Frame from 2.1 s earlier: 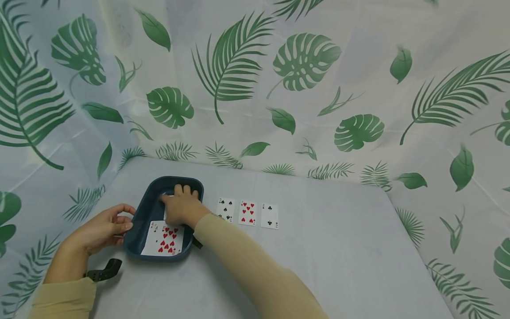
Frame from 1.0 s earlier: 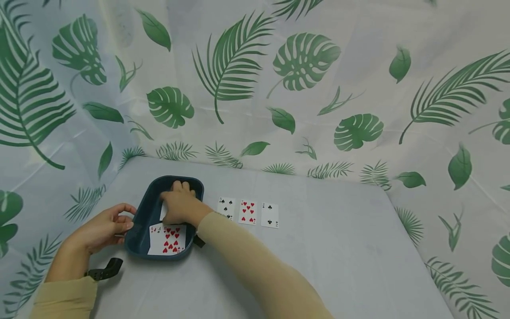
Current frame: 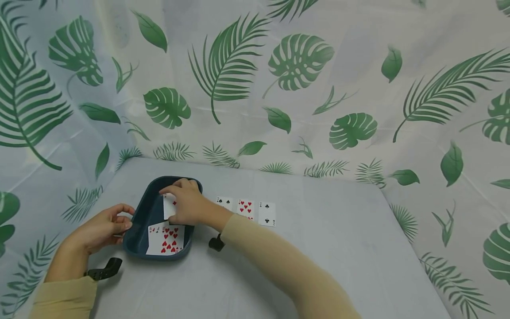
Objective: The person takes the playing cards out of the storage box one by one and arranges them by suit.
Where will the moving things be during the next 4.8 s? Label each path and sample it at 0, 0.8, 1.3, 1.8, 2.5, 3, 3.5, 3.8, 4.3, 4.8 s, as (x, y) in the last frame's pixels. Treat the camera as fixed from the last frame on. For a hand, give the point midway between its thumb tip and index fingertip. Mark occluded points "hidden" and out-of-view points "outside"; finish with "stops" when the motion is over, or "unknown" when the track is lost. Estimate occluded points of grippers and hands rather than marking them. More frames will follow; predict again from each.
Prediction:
ace of diamonds card: (174, 206) (205, 204) (225, 206) (244, 211) (270, 214) (283, 216) (289, 216) stops
right hand: (173, 206) (205, 203) (226, 205) (245, 210) (271, 214) (285, 214) (291, 215) (291, 214) (282, 210) (255, 209)

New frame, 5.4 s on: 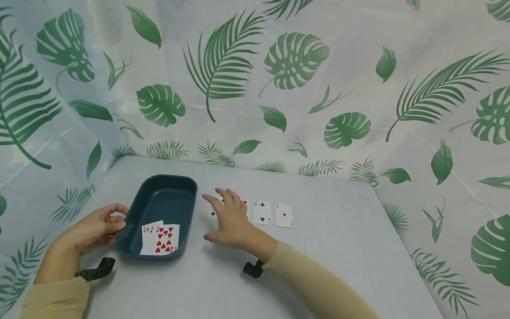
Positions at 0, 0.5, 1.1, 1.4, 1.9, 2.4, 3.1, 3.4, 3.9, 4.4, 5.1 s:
ten of hearts card: (165, 239) (165, 239) (165, 239) (165, 239) (164, 240) (164, 240) (162, 238) (161, 237) (159, 235) (156, 233) (158, 225)
right hand: (212, 214) (180, 221) (160, 232) (157, 236) (156, 237) (160, 235) (157, 234) (156, 232) (156, 229) (154, 233) (160, 224)

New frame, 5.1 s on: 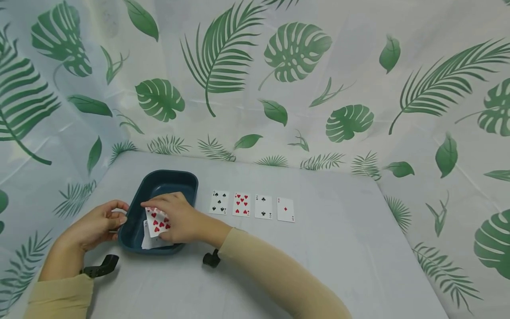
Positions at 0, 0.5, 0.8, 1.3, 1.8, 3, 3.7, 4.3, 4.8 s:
ten of hearts card: (159, 221) (173, 222) (186, 223) (210, 230) (233, 232) (239, 232) stops
right hand: (161, 219) (174, 221) (187, 223) (210, 230) (234, 230) (244, 228) (232, 224) (198, 219) (175, 220)

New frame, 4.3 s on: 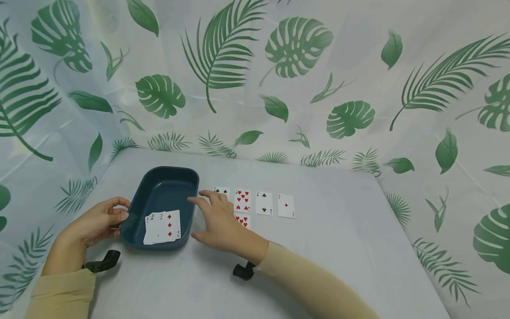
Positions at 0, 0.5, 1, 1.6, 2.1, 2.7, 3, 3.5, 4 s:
three of diamonds card: (169, 226) (169, 226) (169, 226) (166, 226) (165, 228) (166, 227) (165, 227) (162, 226) (160, 221)
right hand: (199, 216) (177, 216) (164, 219) (165, 223) (169, 224) (169, 225) (168, 224) (164, 221) (162, 218)

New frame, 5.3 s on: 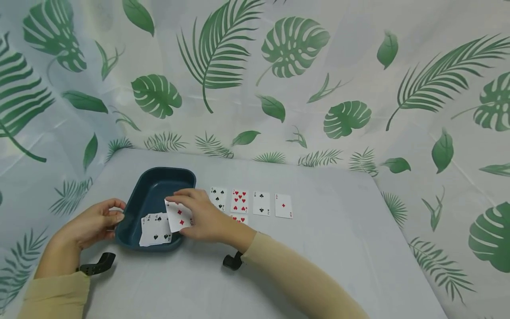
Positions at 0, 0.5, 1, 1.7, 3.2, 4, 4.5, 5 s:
three of diamonds card: (179, 214) (200, 217) (219, 219) (246, 221) (286, 233) stops
right hand: (183, 214) (205, 217) (223, 220) (251, 219) (291, 230) (287, 226) (273, 221) (250, 219)

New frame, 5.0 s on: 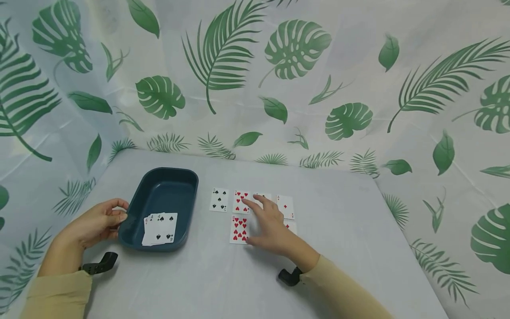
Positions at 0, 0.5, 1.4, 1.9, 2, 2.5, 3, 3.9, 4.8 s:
right hand: (253, 220) (221, 225) (181, 222) (167, 220) (165, 221) (160, 225) (159, 228) (164, 226) (160, 221)

